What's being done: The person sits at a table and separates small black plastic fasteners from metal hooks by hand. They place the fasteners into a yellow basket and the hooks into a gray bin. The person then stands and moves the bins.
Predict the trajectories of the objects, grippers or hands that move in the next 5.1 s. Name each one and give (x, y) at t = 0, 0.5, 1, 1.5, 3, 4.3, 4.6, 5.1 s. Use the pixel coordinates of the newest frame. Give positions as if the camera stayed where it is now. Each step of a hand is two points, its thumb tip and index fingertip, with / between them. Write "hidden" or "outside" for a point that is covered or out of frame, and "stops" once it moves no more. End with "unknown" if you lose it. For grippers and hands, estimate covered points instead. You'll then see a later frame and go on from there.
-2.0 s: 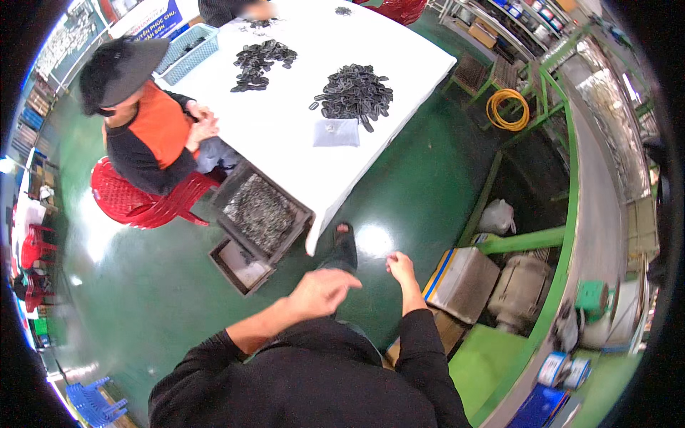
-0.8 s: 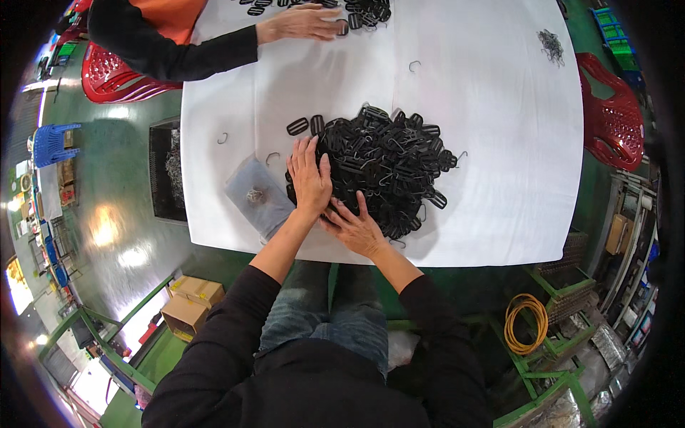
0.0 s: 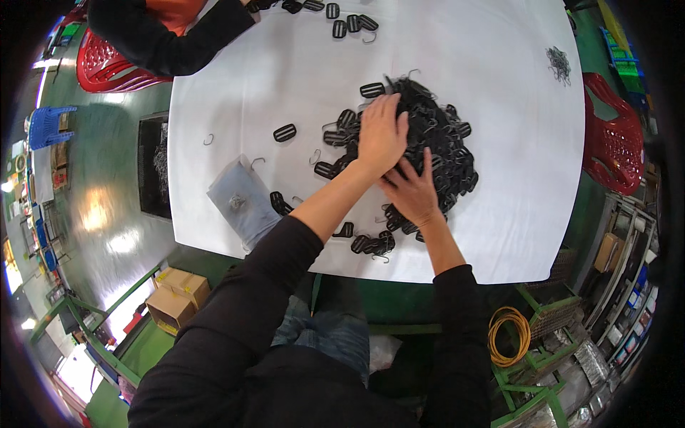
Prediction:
pile of black plastic fasteners and hooks: (417, 150) (422, 122) (435, 137) stops
flat gray plastic bag: (240, 201) (240, 201) (244, 205) (216, 209) (466, 259) (483, 245) stops
left hand: (404, 117)/(396, 97) (287, 159)/(274, 135) (239, 204)/(210, 187) (203, 208)/(185, 194) (348, 208)/(344, 193) (313, 224)/(310, 216) (329, 215)/(325, 211) (236, 199)/(232, 193)
right hand: (386, 187)/(379, 176) (425, 161)/(421, 143) (327, 199)/(310, 181) (269, 189)/(254, 167) (474, 259)/(486, 247) (360, 245)/(364, 239) (359, 270)/(365, 265) (406, 250)/(413, 246)

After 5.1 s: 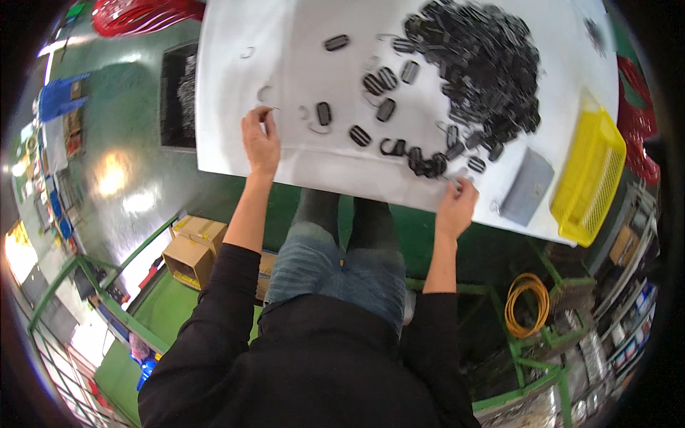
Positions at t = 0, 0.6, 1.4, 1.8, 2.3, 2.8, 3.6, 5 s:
black plastic fastener: (336, 43) (336, 43) (336, 43) (336, 43) (333, 50) (358, 79) (315, 89) (590, 192)
left hand: (272, 117)/(268, 110) (303, 91)/(294, 63) (228, 88)/(219, 66) (232, 68)/(228, 54) (349, 59)/(345, 50) (369, 88)/(366, 85) (334, 101)/(326, 97) (594, 198)/(586, 180)
right hand: (451, 184)/(458, 180) (386, 140)/(396, 127) (329, 128)/(333, 116) (395, 90)/(412, 85) (425, 82)/(428, 87) (414, 118)/(417, 119) (447, 144)/(453, 154) (551, 206)/(560, 203)

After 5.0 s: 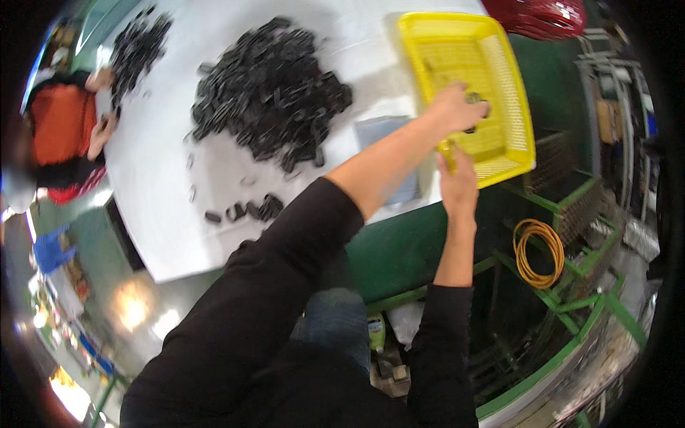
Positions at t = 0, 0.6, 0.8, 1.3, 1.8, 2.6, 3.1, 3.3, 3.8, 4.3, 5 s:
black plastic fastener: (213, 217) (213, 217) (199, 196) (190, 218) (182, 241) (188, 227) (195, 203) (199, 192) (209, 165) (201, 167) hidden
black plastic fastener: hidden hidden hidden hidden hidden (261, 164) (264, 162) (262, 161) (232, 165) (222, 164) hidden
handful of black plastic fasteners: hidden (270, 206) (270, 205) (248, 187) (291, 198) (288, 172) (294, 213) (308, 219) (291, 194) (313, 196) (453, 130)
left hand: (483, 104)/(466, 93) (254, 209)/(245, 200) (213, 194)/(211, 195) (225, 217)/(214, 213) (182, 229)/(186, 226) (199, 227)/(201, 214) (258, 165)/(252, 157) (261, 167)/(252, 162) (229, 163)/(226, 171) (224, 160)/(221, 168) (332, 203)/(338, 179)
right hand: (442, 155)/(457, 142) (277, 205)/(284, 193) (263, 176)/(270, 168) (251, 191)/(258, 178) (287, 188)/(293, 185) (275, 180)/(286, 177) (298, 211)/(300, 203) (304, 208)/(307, 210) (295, 169)/(282, 176) (305, 170)/(294, 180) (469, 113)/(454, 107)

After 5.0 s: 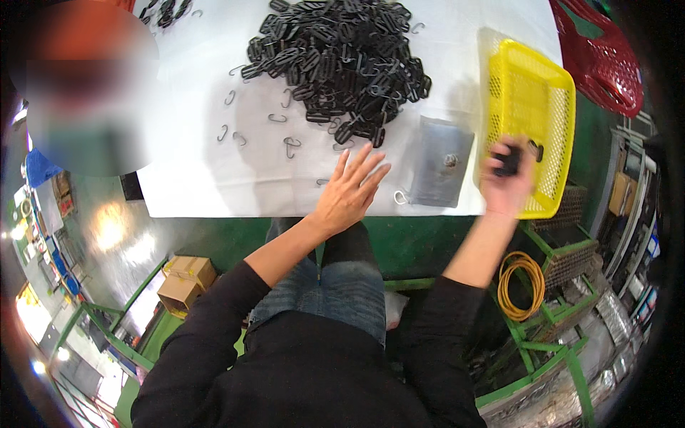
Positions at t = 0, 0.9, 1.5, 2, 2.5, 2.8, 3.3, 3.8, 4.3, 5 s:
handful of black plastic fasteners: hidden hidden (274, 121) (290, 105) (250, 117) (278, 113) (242, 126) (272, 131) (282, 94) (306, 121)
handful of black plastic fasteners: hidden hidden (326, 137) (356, 153) (341, 157) (340, 146) (354, 131) (369, 114) (375, 120) (382, 128)
several loose metal hooks: (290, 146) (212, 144) (221, 142) stops
left hand: (372, 186)/(388, 165) (257, 127)/(254, 109) (277, 119)/(282, 112) (298, 110)/(295, 104) (253, 119)/(255, 114) (278, 103)/(276, 103) (241, 114)/(255, 110) (281, 96)/(287, 96) (293, 95)/(283, 91) (312, 125)/(300, 113)
right hand: (526, 151)/(514, 141) (390, 144)/(406, 135) (315, 135)/(325, 123) (344, 153)/(356, 132) (339, 153)/(339, 143) (337, 142)/(338, 135) (319, 82)/(321, 79) (346, 111)/(352, 107) (337, 105)/(343, 95) (379, 119)/(380, 109)

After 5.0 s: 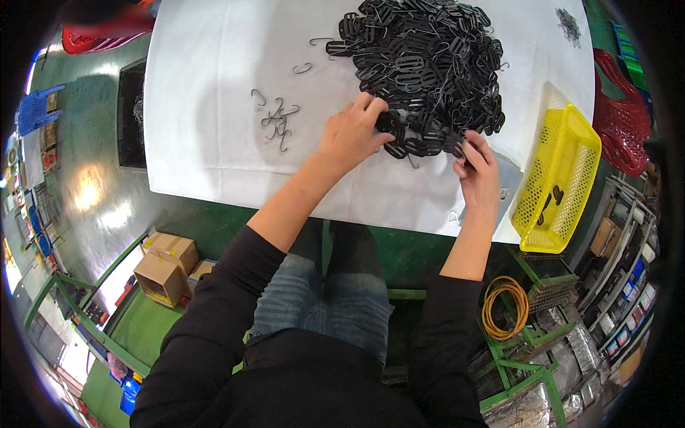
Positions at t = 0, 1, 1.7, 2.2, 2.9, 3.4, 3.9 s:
handful of black plastic fasteners: (383, 122) (297, 110) (341, 115) (326, 113) (374, 166) (348, 163) (457, 170)
handful of black plastic fasteners: (462, 153) (431, 151) (434, 156) (436, 159) (443, 179) (439, 171) (503, 194)
left hand: (389, 128)/(379, 112) (309, 96)/(320, 101) (354, 116)/(338, 106) (334, 105)/(335, 110) (373, 177)/(377, 157) (361, 150)/(359, 151) (474, 157)/(474, 157)
right hand: (463, 144)/(462, 134) (416, 147)/(419, 141) (392, 147)/(402, 141) (417, 148)/(419, 153) (430, 161)/(435, 162) (427, 160)/(428, 169) (503, 194)/(496, 195)

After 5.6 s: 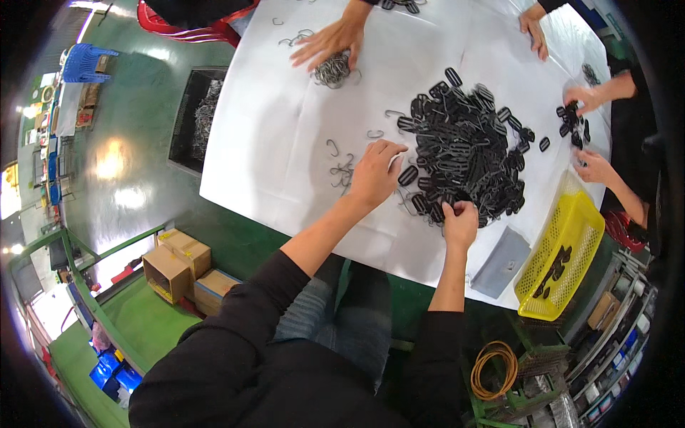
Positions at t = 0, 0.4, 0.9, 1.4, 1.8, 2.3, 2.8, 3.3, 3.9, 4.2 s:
clump of metal hooks: (333, 68) (319, 76) (249, 94) hidden hidden hidden hidden hidden hidden hidden
left hand: (399, 160)/(404, 150) (371, 111)/(382, 93) (274, 97)/(275, 75) (233, 91)/(227, 74) (370, 76)/(378, 50) (242, 142)/(234, 119) (333, 143)/(332, 124) (407, 181)/(403, 164) (398, 167)/(402, 153) (426, 174)/(418, 165)
right hand: (445, 206)/(456, 208) (449, 207)/(460, 209) (456, 211)/(465, 213) (455, 213)/(465, 215) (454, 215)/(464, 216) (455, 215)/(464, 216) (453, 222)/(462, 213) (467, 221)/(463, 218) (452, 202)/(462, 201) (447, 204)/(451, 204)

